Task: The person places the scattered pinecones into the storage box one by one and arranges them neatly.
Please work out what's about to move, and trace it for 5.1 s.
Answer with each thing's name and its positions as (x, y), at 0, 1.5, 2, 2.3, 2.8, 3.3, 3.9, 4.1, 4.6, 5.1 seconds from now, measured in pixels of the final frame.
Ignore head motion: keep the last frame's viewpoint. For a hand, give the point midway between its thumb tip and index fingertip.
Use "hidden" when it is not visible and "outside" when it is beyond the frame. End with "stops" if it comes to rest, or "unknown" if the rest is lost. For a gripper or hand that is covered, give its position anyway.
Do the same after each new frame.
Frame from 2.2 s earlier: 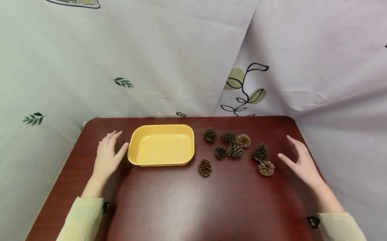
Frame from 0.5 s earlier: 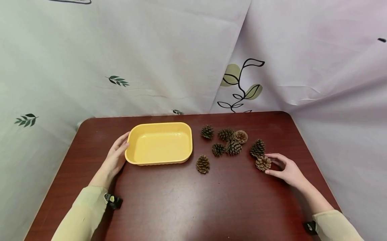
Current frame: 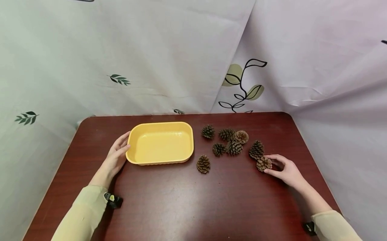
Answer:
light brown pinecone: (264, 164) (226, 140) (202, 140) (188, 141) (169, 143) (153, 145) (144, 150) (144, 151) (142, 154) (141, 154)
right hand: (264, 165) (225, 141) (199, 140) (184, 140) (164, 142) (147, 145) (137, 151) (136, 153) (135, 156) (134, 156)

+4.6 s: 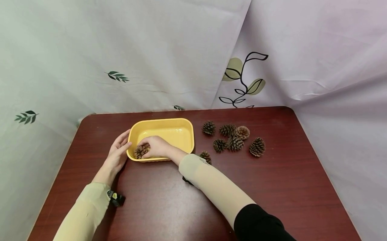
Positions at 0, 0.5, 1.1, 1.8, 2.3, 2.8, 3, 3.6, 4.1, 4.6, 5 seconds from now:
right hand: (135, 153) (135, 154) (136, 151) (155, 148) (177, 146) (195, 147) (199, 149) (201, 154) (200, 158) (199, 159) (198, 154)

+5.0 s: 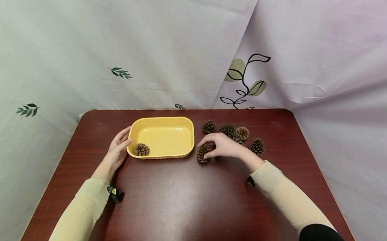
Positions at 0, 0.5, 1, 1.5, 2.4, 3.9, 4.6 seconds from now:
brown oval pinecone: (204, 154) (199, 144) (189, 136) (175, 135) (161, 143) (155, 148) (155, 149)
right hand: (199, 153) (193, 142) (183, 134) (169, 133) (153, 142) (146, 149) (156, 139)

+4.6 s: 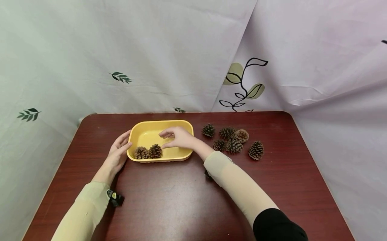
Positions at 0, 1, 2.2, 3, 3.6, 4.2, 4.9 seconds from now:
dark round pinecone: (209, 131) (209, 131) (209, 131) (209, 131) (210, 129) (205, 126) (190, 130)
right hand: (156, 142) (186, 125) (208, 124) (207, 127) (208, 125) (203, 121) (188, 126)

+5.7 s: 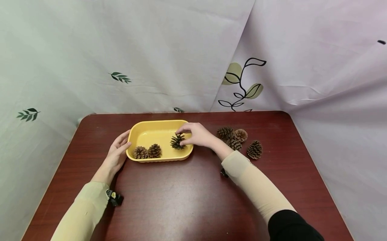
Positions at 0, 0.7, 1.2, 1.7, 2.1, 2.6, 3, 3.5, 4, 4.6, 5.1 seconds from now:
dark round pinecone: (178, 141) (172, 148) (170, 149) stops
right hand: (174, 139) (167, 147) (164, 148) (163, 150) (162, 150) (162, 150) (162, 151) (161, 151) (166, 147) (187, 139) (211, 136)

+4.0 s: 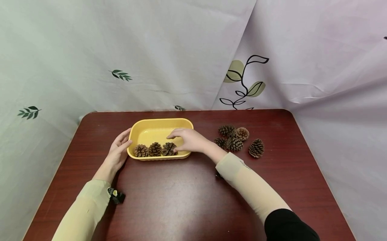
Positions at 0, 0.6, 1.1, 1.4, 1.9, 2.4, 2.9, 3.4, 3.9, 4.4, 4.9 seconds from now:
large dark pinecone: (256, 149) (256, 149) (256, 149) (256, 149) (256, 149) (256, 149) (256, 149) (256, 149) (252, 145) (239, 137) (220, 135)
right hand: (167, 146) (188, 138) (212, 134) (226, 134) (244, 136) (252, 141) (253, 144) (253, 144) (251, 140) (236, 133) (216, 130)

